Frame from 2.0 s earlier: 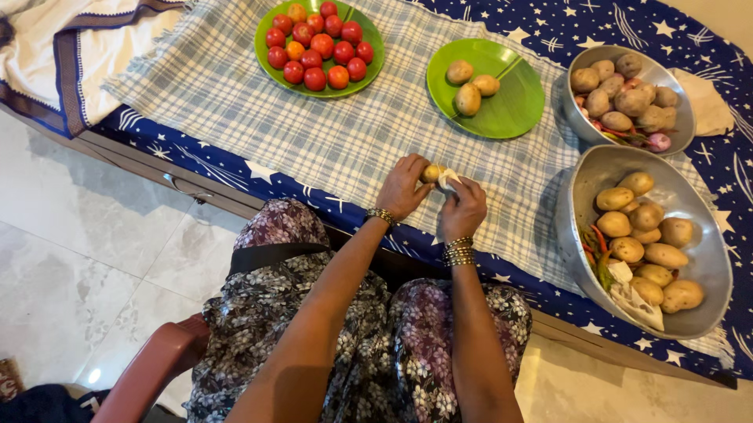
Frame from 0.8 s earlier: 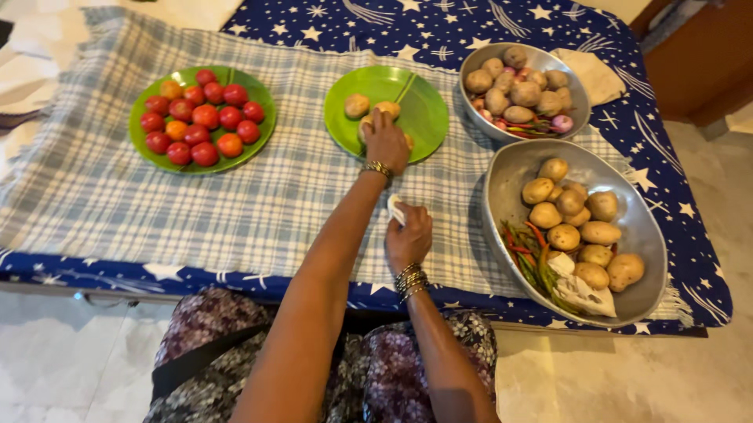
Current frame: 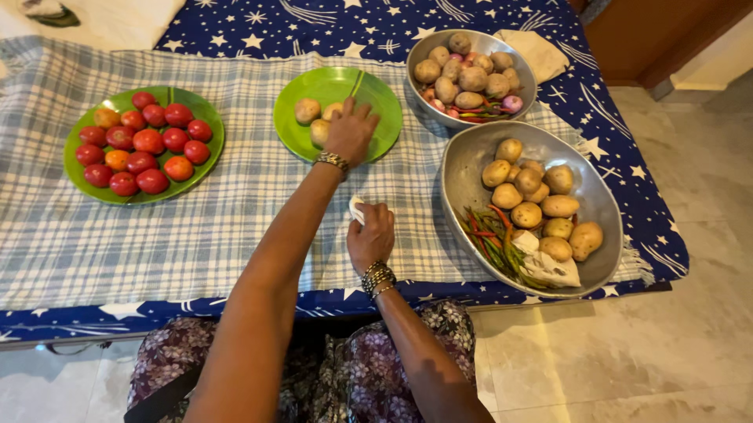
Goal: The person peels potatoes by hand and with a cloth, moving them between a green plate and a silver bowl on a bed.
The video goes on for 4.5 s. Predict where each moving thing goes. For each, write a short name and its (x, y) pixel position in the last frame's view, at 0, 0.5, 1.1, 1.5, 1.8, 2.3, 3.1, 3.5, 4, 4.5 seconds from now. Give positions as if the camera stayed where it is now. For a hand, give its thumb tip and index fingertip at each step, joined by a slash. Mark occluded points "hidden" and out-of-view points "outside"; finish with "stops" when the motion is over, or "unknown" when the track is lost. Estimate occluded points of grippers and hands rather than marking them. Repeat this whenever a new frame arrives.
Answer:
oval golden potato: (495, 173) (474, 177) (440, 183) (309, 229) (306, 229) (306, 234) (304, 230) (304, 229) (309, 225) (307, 222)
small white wiping cloth: (356, 209) (359, 208) (354, 209) (351, 211) (324, 225) (325, 223) (293, 229) (297, 218) (323, 212) (322, 212)
left hand: (367, 134)/(377, 117) (517, 176)/(519, 171) (439, 202)/(438, 174) (311, 244)/(300, 216) (312, 248)/(297, 218) (312, 253)/(295, 224) (306, 243)/(292, 217) (308, 241)/(295, 218) (311, 247)/(294, 219) (312, 238)/(295, 218)
right hand: (359, 221)/(359, 206) (363, 223)/(366, 205) (353, 217)/(366, 208) (351, 220)/(353, 208) (327, 233)/(324, 220) (326, 225)/(322, 217) (307, 245)/(293, 234) (311, 232)/(301, 225) (328, 217)/(319, 205) (323, 216)/(317, 205)

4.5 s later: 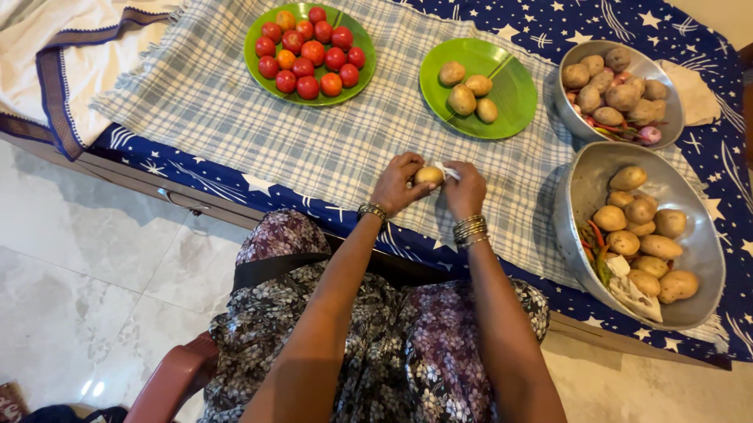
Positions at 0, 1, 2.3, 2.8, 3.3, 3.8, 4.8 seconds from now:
oval golden potato: (428, 176) (416, 163) (420, 175) (428, 173) (430, 172) (426, 172) (426, 166)
small white wiping cloth: (448, 172) (417, 167) (432, 174) (421, 192) (415, 182) (440, 177) (434, 181)
left hand: (433, 191)/(424, 168) (420, 182)/(421, 156) (427, 191)/(423, 163) (422, 189)/(425, 162) (415, 188)/(429, 161) (431, 183)/(427, 162) (421, 184)/(429, 151)
right hand: (447, 175)/(446, 164) (423, 185)/(416, 172) (434, 185)/(433, 173) (420, 199)/(419, 187) (416, 193)/(416, 182) (438, 185)/(439, 173) (432, 187)/(432, 181)

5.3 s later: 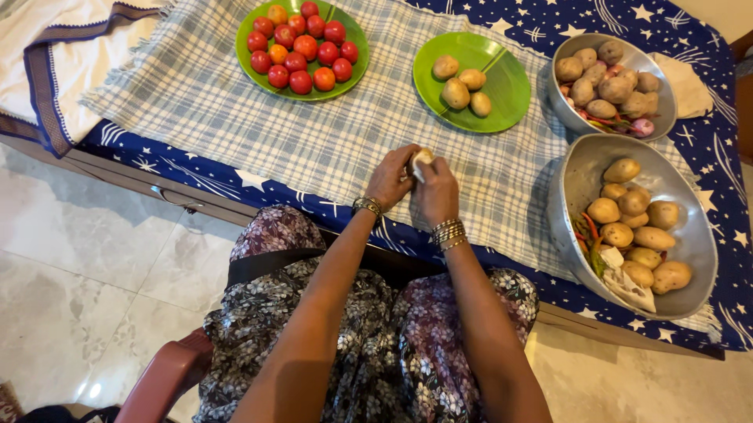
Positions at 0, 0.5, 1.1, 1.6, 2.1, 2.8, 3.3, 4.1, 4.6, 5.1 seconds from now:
small white wiping cloth: (418, 167) (441, 165) (424, 176) (436, 169) (434, 177) (424, 176) (426, 172) (434, 169) (423, 187) (439, 169)
left hand: (414, 180)/(419, 147) (425, 185)/(425, 155) (421, 177)/(412, 155) (422, 192)/(427, 156) (421, 188)/(423, 156) (418, 177)/(413, 163) (420, 181)/(417, 148) (423, 178)/(416, 148) (417, 169)/(419, 150) (423, 177)/(425, 155)
right hand: (420, 178)/(418, 164) (442, 173)/(443, 159) (426, 184)/(425, 173) (437, 180)/(438, 165) (436, 183)/(436, 172) (425, 183)/(425, 168) (425, 184)/(428, 170) (439, 176)/(435, 157) (432, 195)/(426, 179) (444, 178)/(440, 163)

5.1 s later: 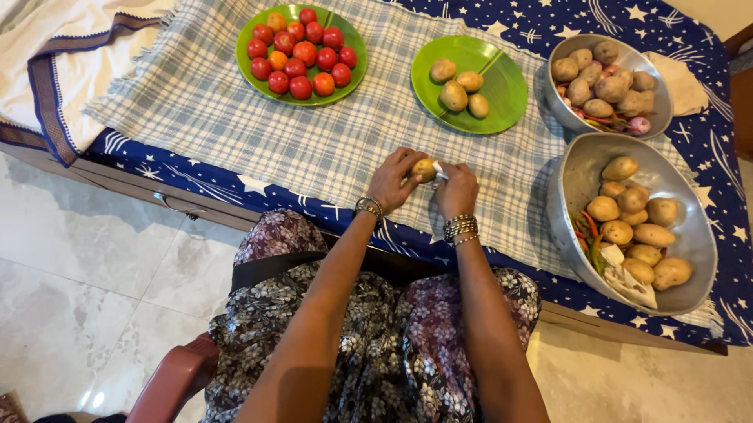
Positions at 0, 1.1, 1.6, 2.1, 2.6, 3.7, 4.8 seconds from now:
small white wiping cloth: (439, 169) (415, 181) (424, 167) (424, 168) (456, 173) (444, 159) (430, 159)
right hand: (444, 177)/(440, 163) (423, 189)/(417, 176) (433, 180)/(426, 164) (425, 179)/(423, 161) (456, 176)/(454, 164) (444, 164)/(448, 152) (425, 175)/(430, 157)

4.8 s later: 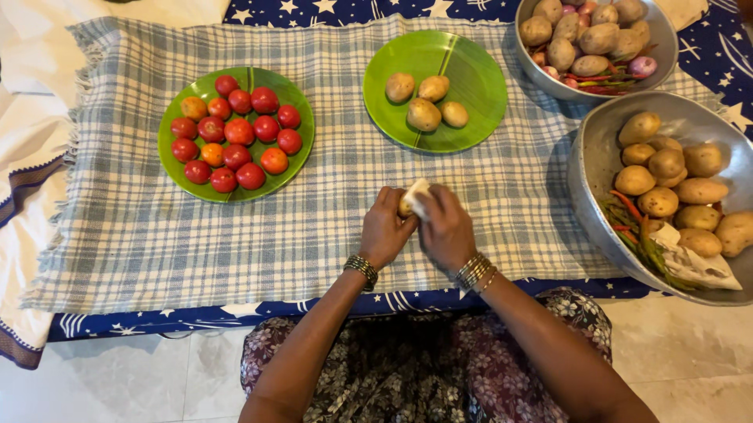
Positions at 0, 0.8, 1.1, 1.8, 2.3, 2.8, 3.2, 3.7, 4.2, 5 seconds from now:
oval golden potato: (408, 204) (412, 205) (414, 205) (413, 202) (411, 200) (410, 201) (409, 202) (400, 197) stops
small white wiping cloth: (419, 195) (413, 201) (436, 196) (418, 198) (434, 195) (414, 202) (422, 197) (412, 195) (406, 194) (413, 197)
left hand: (417, 217)/(406, 195) (411, 220)/(412, 182) (424, 219)/(416, 189) (413, 212)/(402, 187) (421, 211)/(409, 187) (412, 214)/(408, 188) (418, 214)/(408, 187) (410, 208)/(400, 186) (402, 201)/(398, 187) (404, 201)/(397, 187)
right hand: (420, 214)/(418, 194) (413, 225)/(409, 205) (435, 204)/(427, 184) (425, 208)/(413, 195) (435, 202)/(426, 182) (420, 208)/(410, 196) (426, 210)/(418, 184) (419, 209)/(413, 182) (410, 213)/(406, 182) (407, 211)/(413, 190)

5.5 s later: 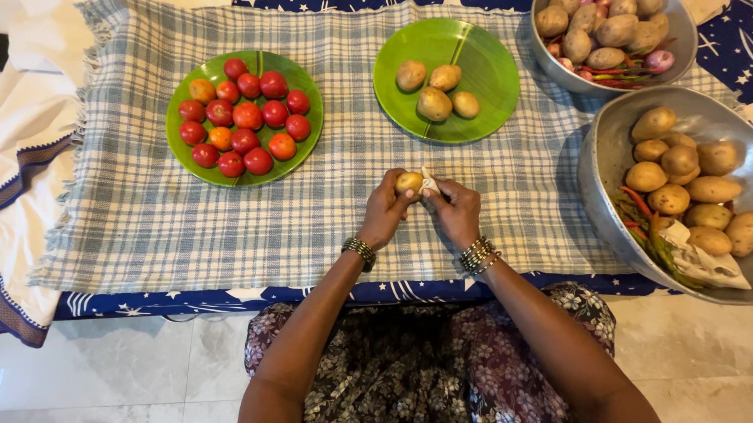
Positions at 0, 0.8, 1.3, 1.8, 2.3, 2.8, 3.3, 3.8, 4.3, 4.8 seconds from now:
left hand: (414, 190)/(409, 174) (411, 187)/(405, 173) (406, 183)/(403, 170) (411, 187)/(411, 178) (400, 181)/(401, 164) (410, 188)/(412, 172) (414, 187)/(405, 161) (410, 187)/(403, 158) (419, 191)/(421, 163) (415, 188)/(416, 161)
right hand: (425, 189)/(427, 176) (420, 192)/(424, 178) (418, 193)/(424, 182) (431, 181)/(425, 177) (419, 191)/(420, 188) (431, 179)/(427, 177) (422, 188)/(420, 180) (421, 188)/(420, 182) (436, 177)/(431, 175) (432, 177)/(427, 177)

